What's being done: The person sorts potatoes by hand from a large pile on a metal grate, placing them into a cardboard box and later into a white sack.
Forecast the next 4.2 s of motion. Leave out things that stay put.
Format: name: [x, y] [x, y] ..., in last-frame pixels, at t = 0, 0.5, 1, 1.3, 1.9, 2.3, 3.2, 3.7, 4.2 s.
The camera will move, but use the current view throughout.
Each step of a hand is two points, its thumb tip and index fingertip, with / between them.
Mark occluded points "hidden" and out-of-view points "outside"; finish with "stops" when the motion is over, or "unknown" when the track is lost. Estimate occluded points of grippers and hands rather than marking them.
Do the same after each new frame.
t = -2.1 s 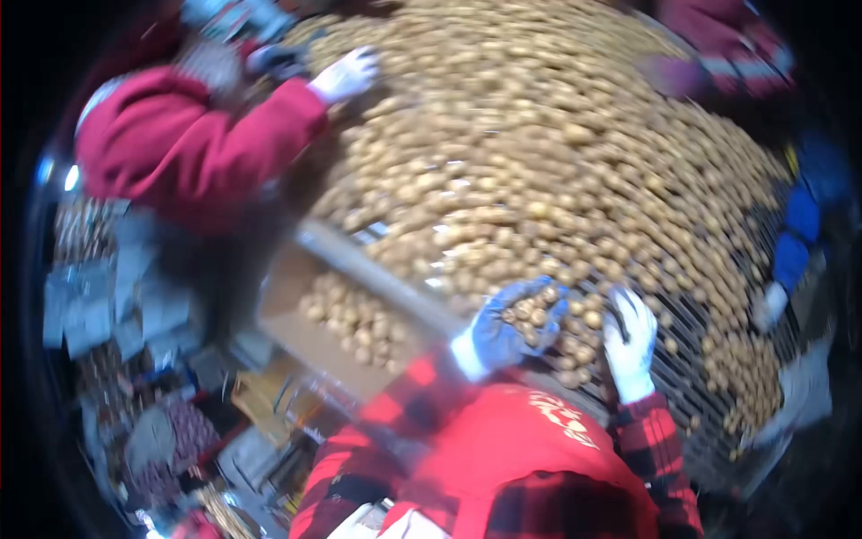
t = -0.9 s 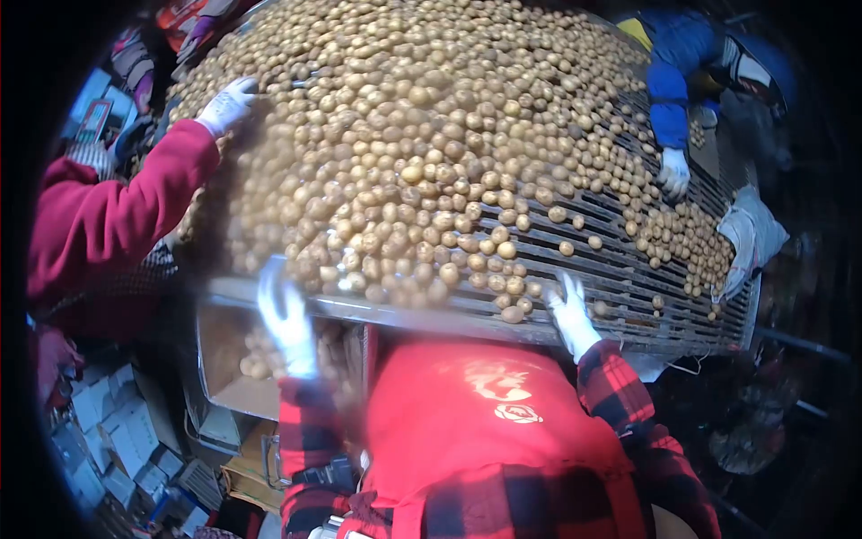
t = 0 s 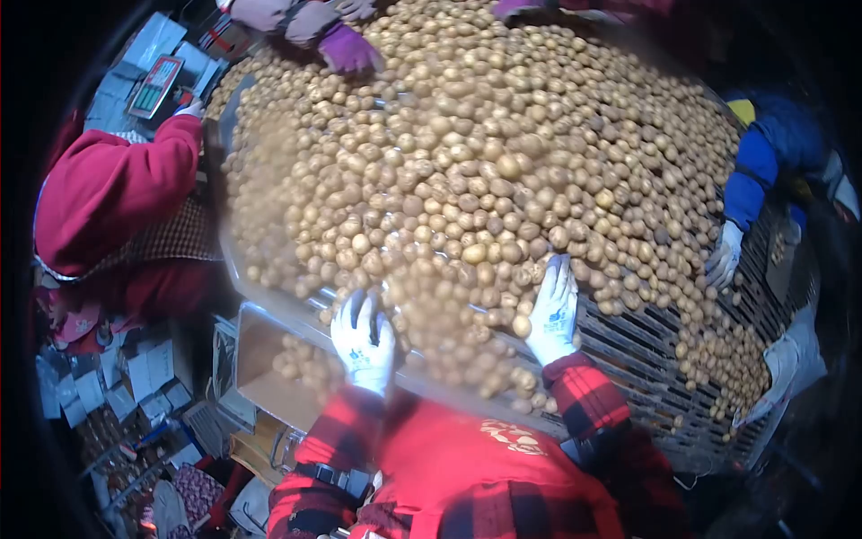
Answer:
left hand: [381, 318]/[372, 293] [382, 317]/[372, 294] [378, 316]/[367, 294] [381, 318]/[369, 292] [381, 316]/[365, 290] [379, 317]/[365, 292] [379, 318]/[367, 291] [377, 315]/[365, 291] [634, 264]/[649, 234]
right hand: [518, 309]/[551, 262] [436, 182]/[449, 137] [399, 237]/[389, 185] [533, 388]/[550, 340] [389, 248]/[385, 189] [622, 270]/[643, 239] [388, 230]/[388, 180] [596, 244]/[615, 219] [679, 267]/[696, 252]

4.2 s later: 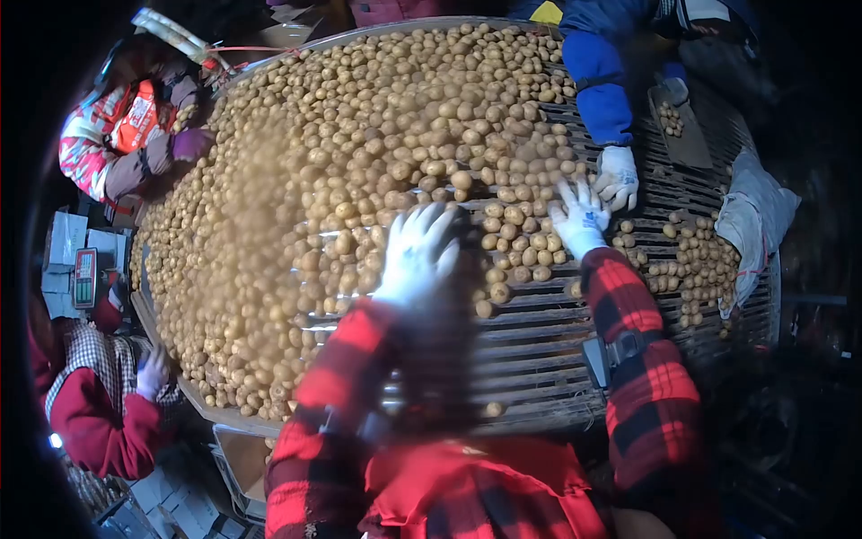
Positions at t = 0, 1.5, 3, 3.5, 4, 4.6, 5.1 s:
left hand: [453, 247]/[450, 210] [378, 401]/[380, 376] outside [307, 505]/[292, 498] [289, 408]/[270, 394] stops
right hand: [538, 210]/[550, 183] [456, 354]/[454, 311] [362, 446]/[325, 444] [366, 447]/[331, 435] [500, 321]/[528, 274] [318, 267]/[309, 223] [231, 315]/[213, 274]

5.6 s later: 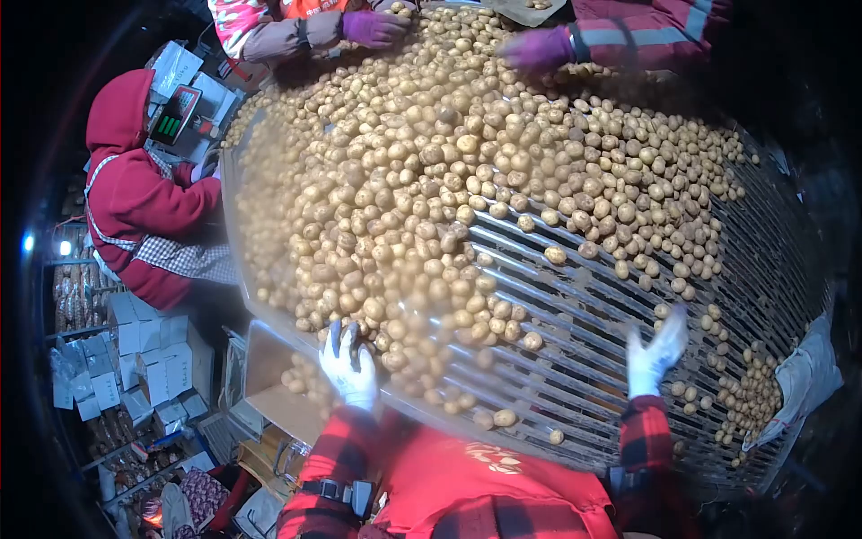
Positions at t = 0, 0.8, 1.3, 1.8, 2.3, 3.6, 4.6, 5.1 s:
handful of sorted potatoes: hidden hidden hidden hidden hidden [514, 318] [518, 348] [510, 370]
left hand: [363, 349]/[353, 325] [361, 352]/[351, 324] [359, 349]/[353, 326] [362, 351]/[355, 328] [429, 333]/[447, 300] [524, 282]/[548, 293] [545, 330]/[558, 336] [545, 360]/[560, 366]
right hand: [628, 321]/[668, 298] [518, 171]/[541, 123] [416, 246]/[414, 237] [427, 258]/[431, 260] [456, 309]/[458, 291] [606, 205]/[600, 197] [645, 194]/[671, 184] [673, 259]/[691, 247]

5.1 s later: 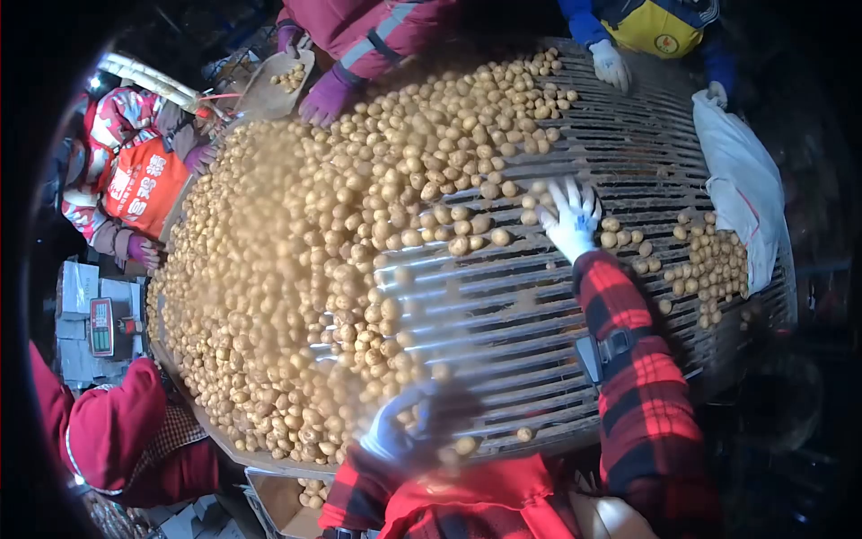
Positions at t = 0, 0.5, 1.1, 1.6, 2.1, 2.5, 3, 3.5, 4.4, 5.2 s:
brown blemished potato: hidden hidden [757, 310] [757, 310] [757, 310] [757, 310] [753, 304] [720, 299] [542, 405] hidden
handful of sorted potatoes: [408, 416] [438, 433] [499, 434] hidden hidden hidden hidden hidden hidden hidden
left hand: [429, 393]/[459, 386] [463, 416]/[483, 402] [510, 424]/[522, 406] [533, 438]/[532, 425] [486, 426]/[480, 410] [490, 425]/[480, 409] [486, 426]/[481, 407] [488, 426]/[480, 410] [474, 453]/[475, 429] outside
right hand: [530, 210]/[540, 187] [469, 378]/[462, 346] [604, 406]/[620, 389] [639, 384]/[655, 360] [687, 269]/[705, 257] [620, 317]/[628, 281] [747, 303]/[760, 294] [723, 296]/[719, 278] [545, 375]/[520, 379] [407, 520]/[387, 520]

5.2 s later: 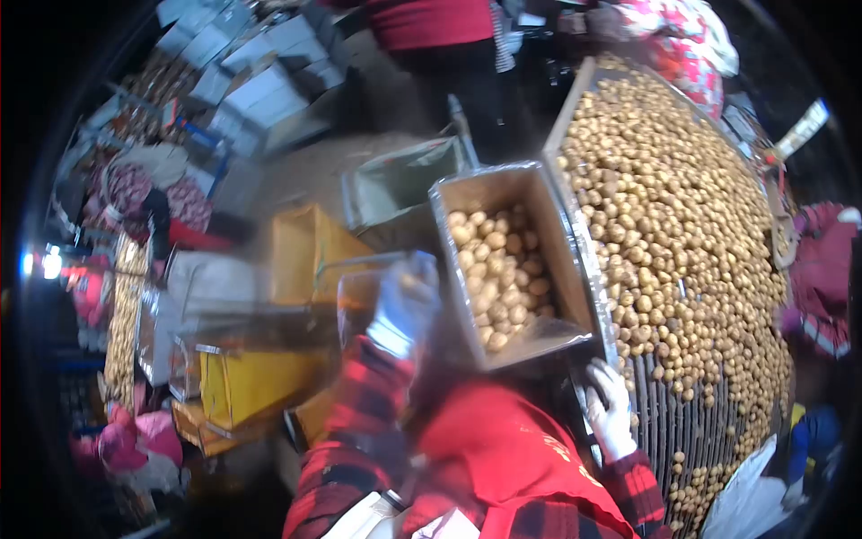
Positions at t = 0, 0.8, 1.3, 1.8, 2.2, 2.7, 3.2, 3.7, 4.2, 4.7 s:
left hand: [404, 261]/[417, 256] [635, 400]/[645, 392] [644, 377]/[650, 364] [638, 366]/[642, 353] [641, 370]/[643, 355] [641, 370]/[644, 355] [638, 367]/[641, 351] [640, 371]/[642, 358] [643, 372]/[649, 359] [637, 369]/[651, 356]
right hand: [592, 391]/[590, 370] [619, 455]/[638, 444] [654, 492]/[660, 508] [708, 524]/[712, 533] outside [694, 535]/outside [681, 531]/[690, 536] [690, 490]/[704, 500] [714, 360]/[729, 354] [685, 433]/[702, 424]

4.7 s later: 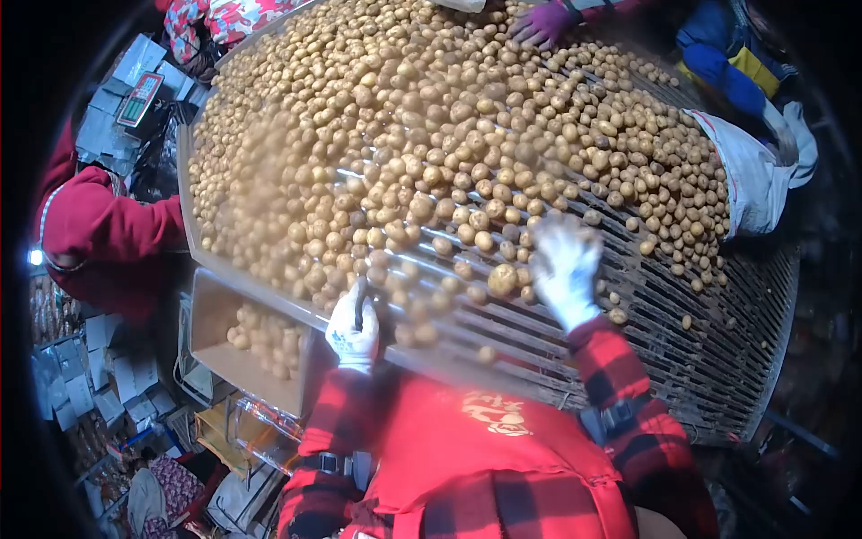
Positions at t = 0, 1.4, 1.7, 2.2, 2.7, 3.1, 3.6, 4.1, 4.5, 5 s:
left hand: [364, 304]/[361, 280] [254, 332]/[244, 320] [424, 309]/[435, 285] [505, 341]/[514, 322] [499, 346]/[503, 303] [499, 346]/[517, 331] [422, 338]/[450, 328] [434, 287]/[454, 292] [468, 311]/[492, 296] [549, 396]/[572, 377]
right hand: [533, 261]/[539, 231] [587, 321]/[590, 294] [558, 362]/[588, 329] [511, 261]/[512, 262] [496, 324]/[490, 323] [631, 332]/[646, 304] [462, 292]/[463, 286] [437, 323]/[437, 320] [538, 343]/[540, 332] [600, 381]/[608, 375]

